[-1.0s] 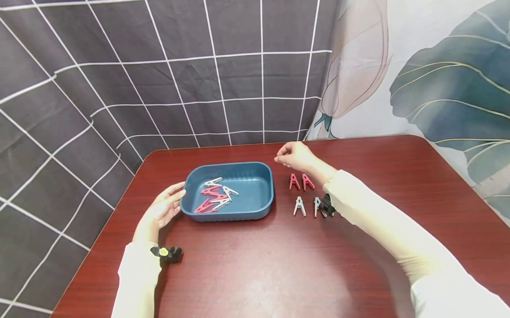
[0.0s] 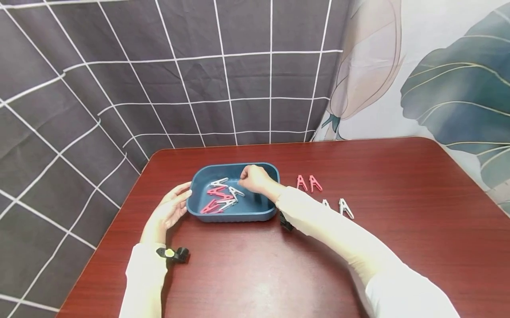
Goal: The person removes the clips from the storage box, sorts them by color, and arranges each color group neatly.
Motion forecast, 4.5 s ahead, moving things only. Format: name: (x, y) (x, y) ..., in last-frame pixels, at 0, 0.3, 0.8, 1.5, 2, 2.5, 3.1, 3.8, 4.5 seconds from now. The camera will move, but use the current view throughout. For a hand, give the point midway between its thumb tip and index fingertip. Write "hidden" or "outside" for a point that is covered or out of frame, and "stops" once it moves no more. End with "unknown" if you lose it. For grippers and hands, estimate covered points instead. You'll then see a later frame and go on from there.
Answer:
white clothespin: (235, 192) (235, 192) (233, 190) (237, 189) (237, 185) (237, 187) (235, 179) (257, 189) (303, 202)
right hand: (243, 182) (241, 186) (241, 194) (243, 193) (244, 189) (239, 187) (239, 178) (261, 188) (308, 200)

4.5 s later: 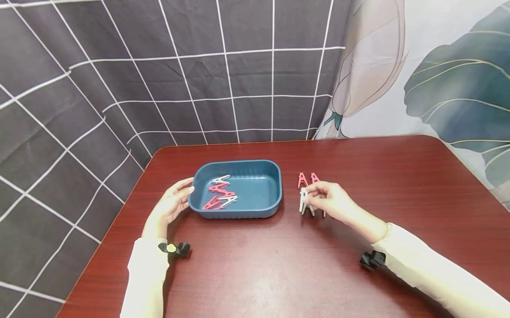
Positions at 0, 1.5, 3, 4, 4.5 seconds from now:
white clothespin: (304, 200) (370, 200) stops
right hand: (308, 198) (374, 201) (350, 166) (251, 174) (231, 191)

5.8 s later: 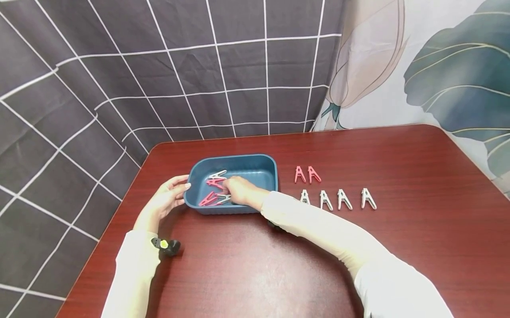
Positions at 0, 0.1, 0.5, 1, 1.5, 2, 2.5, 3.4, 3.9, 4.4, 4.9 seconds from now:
white clothespin: (224, 199) (224, 199) (225, 199) (224, 197) (228, 191) (236, 187) (245, 181) (300, 185) (338, 184) (368, 187) (389, 195)
right hand: (233, 197) (233, 197) (236, 198) (232, 198) (233, 189) (239, 183) (251, 173) (306, 178) (341, 174) (372, 176) (391, 185)

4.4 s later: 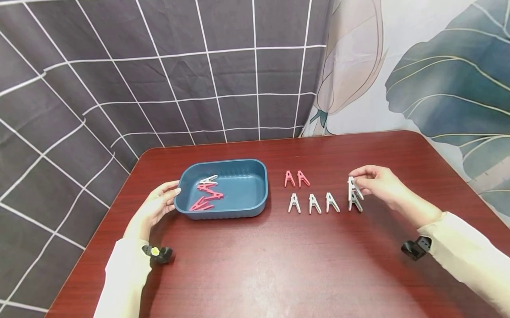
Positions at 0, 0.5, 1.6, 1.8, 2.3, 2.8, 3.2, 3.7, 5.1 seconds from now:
white clothespin: (353, 188) (373, 196) (370, 200) stops
right hand: (357, 178) (375, 187) (356, 166) (337, 157) (271, 154) (223, 180) (204, 201) (206, 210) (214, 208)

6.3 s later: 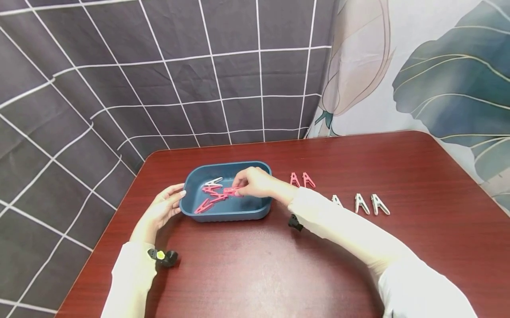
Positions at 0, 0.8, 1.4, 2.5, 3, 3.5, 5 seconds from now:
pink clothespin: (231, 192) (278, 170) (312, 168) (323, 179) stops
right hand: (237, 194) (284, 173) (318, 171) (329, 183) (320, 166) (279, 157) (228, 198)

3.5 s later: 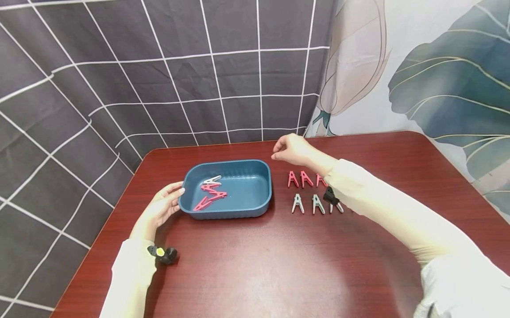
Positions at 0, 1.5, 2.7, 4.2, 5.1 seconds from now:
pink clothespin: (218, 195) (218, 195) (217, 195) (230, 186) (267, 169)
right hand: (278, 155) (227, 196) (222, 195) (236, 183) (276, 162)

